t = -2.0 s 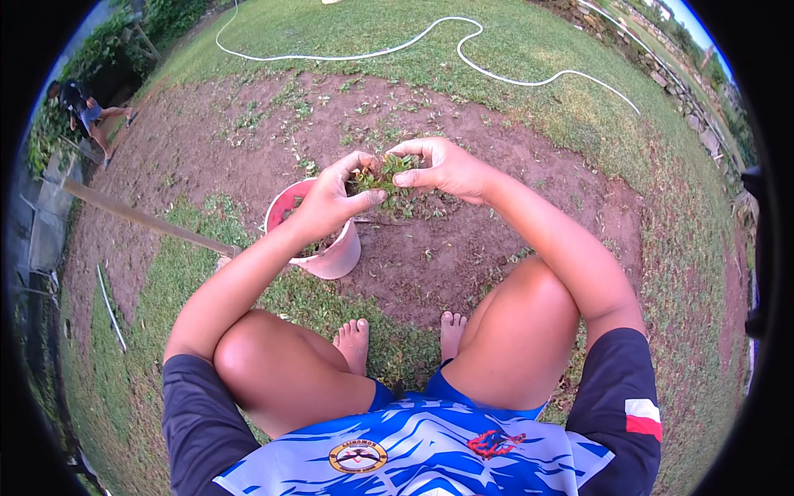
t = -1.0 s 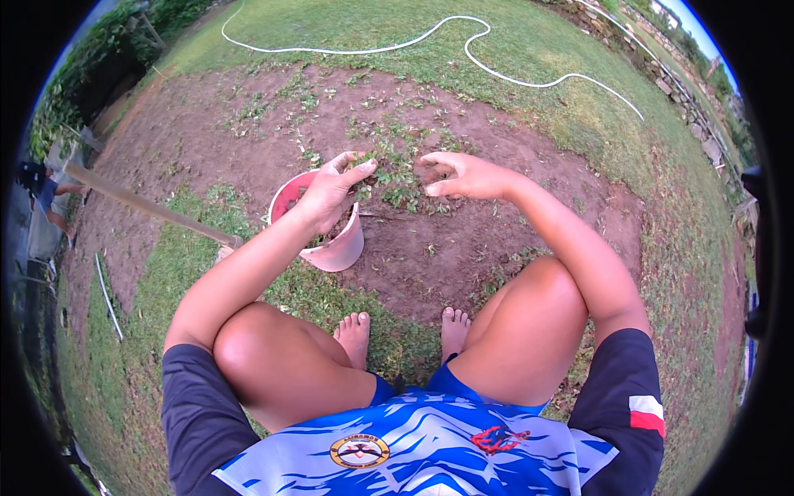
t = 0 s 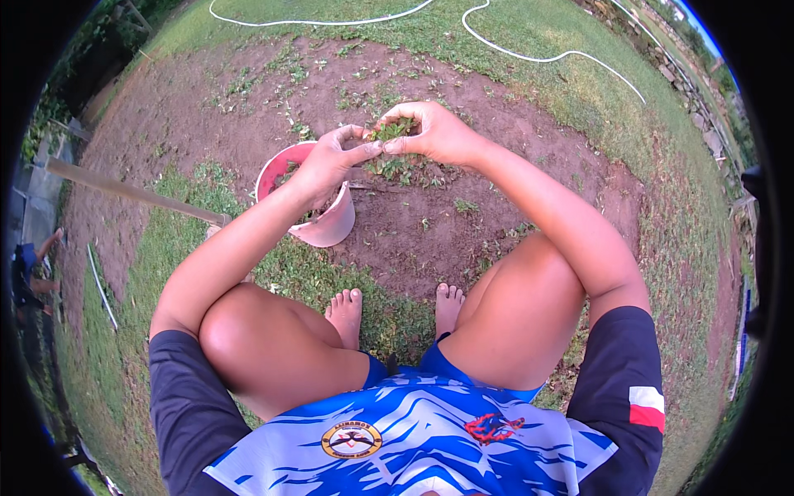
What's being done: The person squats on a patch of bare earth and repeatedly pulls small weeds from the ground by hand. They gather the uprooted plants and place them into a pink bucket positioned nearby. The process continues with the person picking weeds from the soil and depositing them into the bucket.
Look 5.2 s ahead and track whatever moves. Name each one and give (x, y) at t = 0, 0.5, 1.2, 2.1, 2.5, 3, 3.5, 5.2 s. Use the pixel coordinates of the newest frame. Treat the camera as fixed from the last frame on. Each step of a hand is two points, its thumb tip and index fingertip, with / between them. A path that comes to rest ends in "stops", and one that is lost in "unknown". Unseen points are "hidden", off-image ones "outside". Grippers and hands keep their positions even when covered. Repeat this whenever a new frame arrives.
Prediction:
small leafy weed clump: (391, 130) (422, 151) hidden hidden hidden hidden hidden hidden
grassy weed clump with soil: hidden hidden hidden hidden (422, 136) (426, 120) (386, 105) (335, 143)
left hand: (377, 149)/(373, 140) (334, 134)/(330, 133) (313, 202)/(310, 188) (289, 211)/(294, 198) (297, 209)/(295, 196) (296, 193)/(293, 171) (382, 100)/(373, 84) (336, 138)/(347, 107)
right hand: (386, 151)/(380, 127) (419, 163)/(406, 153) (534, 228)/(522, 221) (434, 140)/(417, 121) (434, 141)/(422, 128) (433, 125)/(435, 110) (400, 120)/(385, 90) (382, 145)/(370, 143)

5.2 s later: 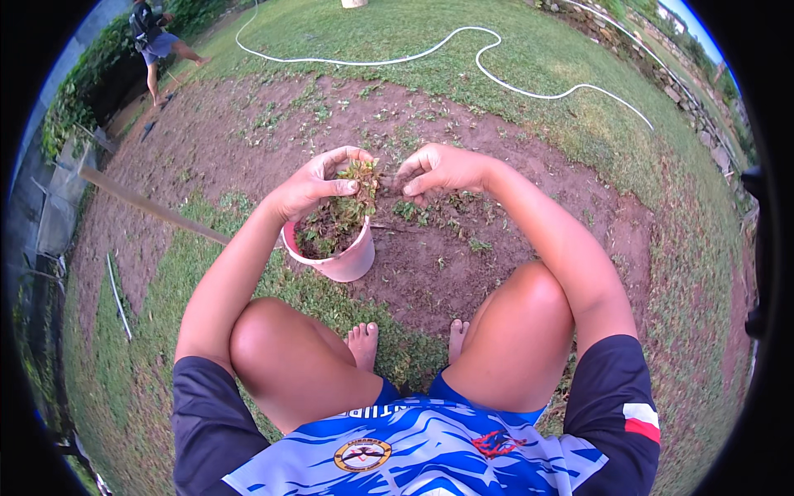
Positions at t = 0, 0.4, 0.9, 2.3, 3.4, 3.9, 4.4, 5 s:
grassy weed clump with soil: (360, 186) (367, 143) (387, 150) (364, 131) (326, 184) (568, 202) hidden hidden
left hand: (361, 182)/(371, 154) (361, 155)/(355, 126) (385, 166)/(373, 148) (338, 139)/(342, 120) (327, 194)/(319, 190) (323, 206)/(324, 214) (318, 229)/(322, 228) (330, 246)/(329, 241)
right hand: (401, 189)/(391, 187) (386, 142)/(376, 130) (393, 164)/(390, 147) (374, 128)/(371, 102) (333, 203)/(324, 183) (566, 208)/(567, 193) (588, 317)/(588, 309) (527, 172)/(526, 170)

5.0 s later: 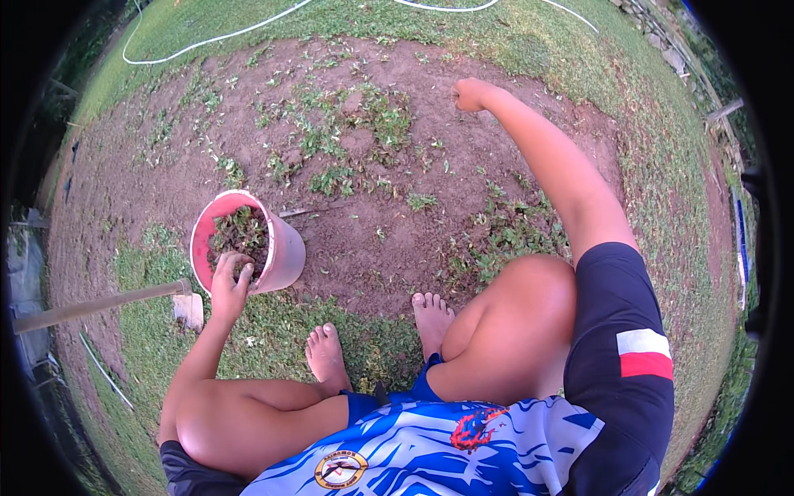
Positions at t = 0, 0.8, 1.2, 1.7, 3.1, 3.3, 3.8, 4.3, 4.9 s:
large leafy weed clump with roots: (390, 124) (386, 129) (351, 137) (165, 223) (148, 213) (152, 216) (152, 219) (158, 233) (161, 229)
left hand: (248, 268)/(246, 261) (251, 272)/(247, 260) (250, 256)/(236, 234) (202, 163)/(240, 141) (176, 160)/(210, 148) (178, 162)/(214, 147) (174, 169)/(210, 152) (188, 177)/(222, 169) (187, 180)/(219, 168)
right hand: (461, 102)/(459, 98) (398, 132)/(400, 112) (363, 136)/(352, 117) (263, 79)/(242, 93) (223, 172)/(220, 156) (225, 174)/(222, 162) (223, 169)/(221, 151) (219, 178)/(221, 173) (228, 171)/(226, 164)

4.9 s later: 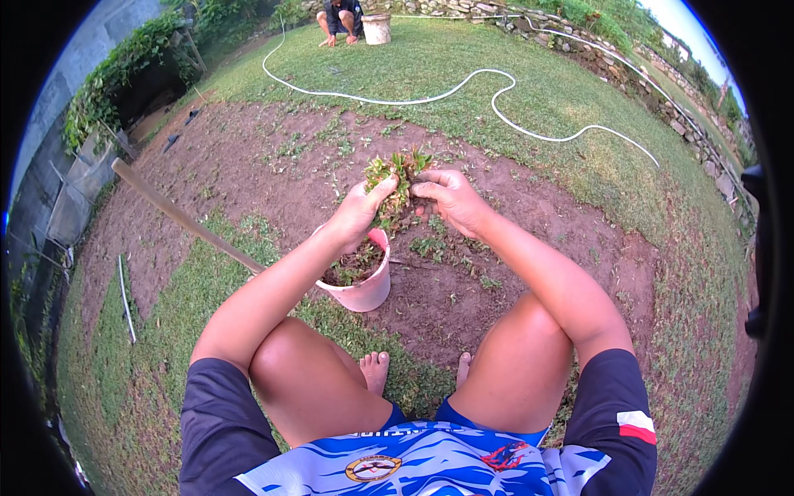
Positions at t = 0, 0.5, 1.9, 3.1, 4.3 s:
large leafy weed clump with roots: (397, 184) (361, 146) (440, 156) (433, 167) (414, 176)
left hand: (393, 177)/(405, 184) (358, 138)/(364, 143) (446, 176)/(421, 159) (442, 180)/(422, 151) (415, 170)/(417, 170)
right hand: (415, 187)/(407, 185) (377, 202)/(368, 199) (478, 146)/(474, 141) (483, 161)/(473, 149) (446, 178)/(442, 173)

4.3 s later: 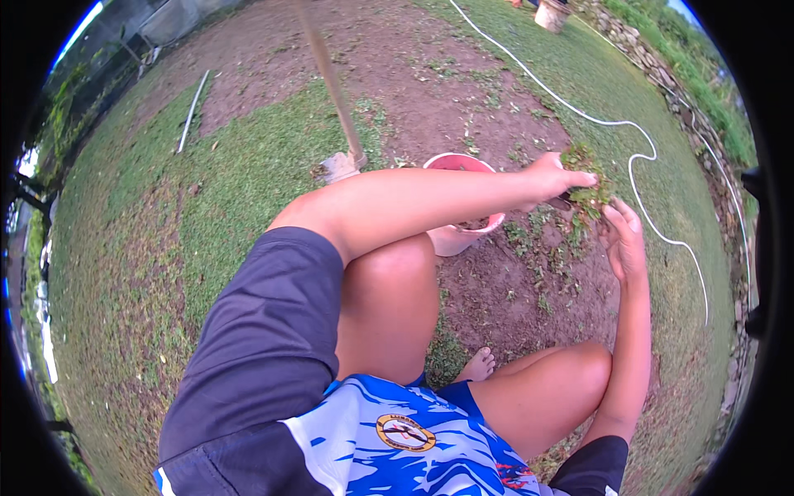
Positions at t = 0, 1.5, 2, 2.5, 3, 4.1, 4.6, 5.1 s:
large leafy weed clump with roots: (586, 184) (579, 189) (570, 188) (578, 179) (593, 172) (539, 151) (579, 184) (572, 204)
left hand: (593, 181)/(588, 179) (570, 196)/(582, 157) (566, 193)/(568, 178) (571, 174)/(569, 169) (574, 146)/(573, 149) (547, 143)/(544, 147) (589, 191)/(587, 168) (567, 221)/(581, 200)
right hand: (607, 207)/(602, 198) (579, 204)/(580, 192) (562, 218)/(577, 197) (571, 209)/(590, 187) (602, 190)/(620, 178) (573, 243)/(582, 209) (584, 218)/(589, 190) (588, 226)/(592, 203)

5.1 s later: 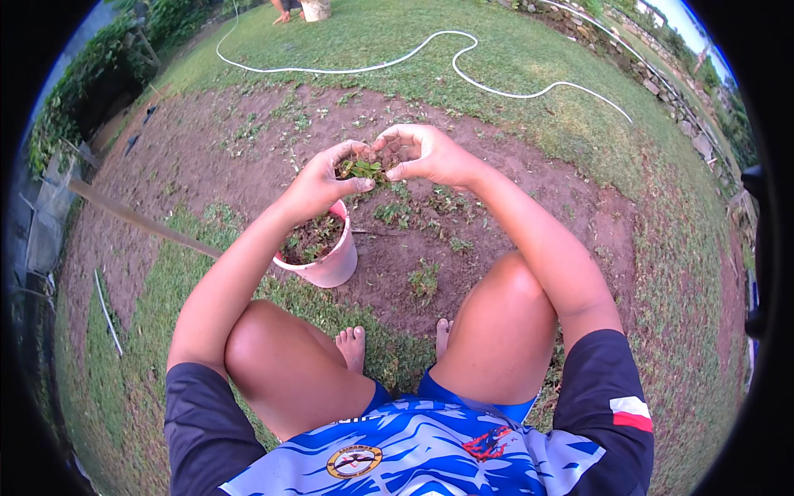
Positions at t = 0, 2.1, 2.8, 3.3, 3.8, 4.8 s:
large leafy weed clump with roots: (361, 170) (310, 174) (317, 156) (325, 158) (357, 159) hidden
left hand: (369, 186)/(371, 156) (299, 186)/(304, 173) (313, 169)/(303, 156) (319, 176)/(317, 163) (315, 207)/(309, 176) (345, 259)/(353, 242)
right hand: (389, 173)/(379, 151) (318, 162)/(313, 169) (319, 158)/(315, 146) (331, 157)/(325, 141) (360, 156)/(359, 143) (433, 290)/(429, 275)

